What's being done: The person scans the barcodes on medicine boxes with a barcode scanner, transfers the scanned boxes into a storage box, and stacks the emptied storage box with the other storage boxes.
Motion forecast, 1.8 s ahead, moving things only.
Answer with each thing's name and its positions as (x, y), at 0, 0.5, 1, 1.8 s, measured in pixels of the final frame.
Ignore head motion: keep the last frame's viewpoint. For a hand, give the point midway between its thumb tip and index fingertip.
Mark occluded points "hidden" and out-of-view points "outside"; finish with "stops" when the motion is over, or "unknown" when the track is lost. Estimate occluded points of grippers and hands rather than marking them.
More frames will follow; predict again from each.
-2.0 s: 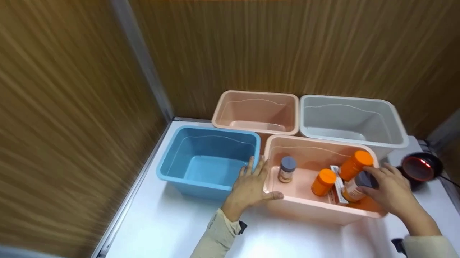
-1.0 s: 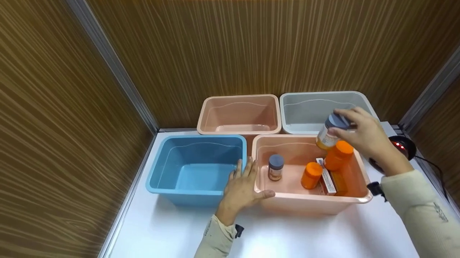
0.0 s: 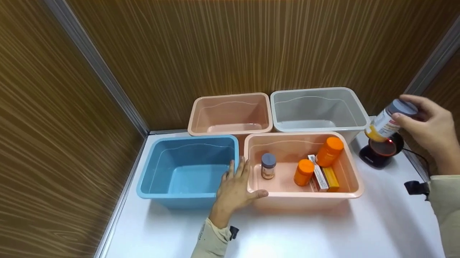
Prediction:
white medicine bottle with gray cap: (389, 120) (380, 146) (377, 147) (360, 121)
right hand: (398, 106) (384, 128) (382, 131) (363, 106)

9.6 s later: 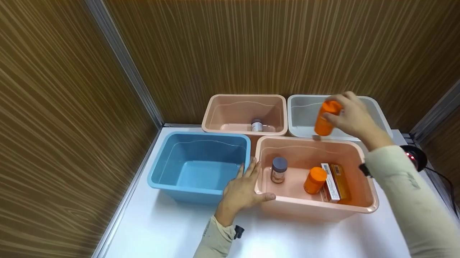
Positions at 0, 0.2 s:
orange medicine bottle: (327, 118) (311, 116)
right hand: (328, 107) (313, 105)

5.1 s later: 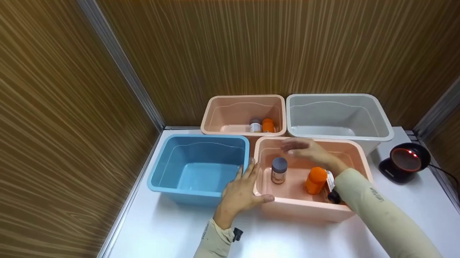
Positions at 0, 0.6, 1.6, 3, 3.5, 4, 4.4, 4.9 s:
white medicine bottle with gray cap: (279, 171) (278, 170) (302, 134) (422, 154) (408, 157) (413, 162) (412, 153) (364, 118)
right hand: (289, 148) (278, 163) (307, 127) (434, 136) (419, 143) (423, 148) (420, 137) (368, 104)

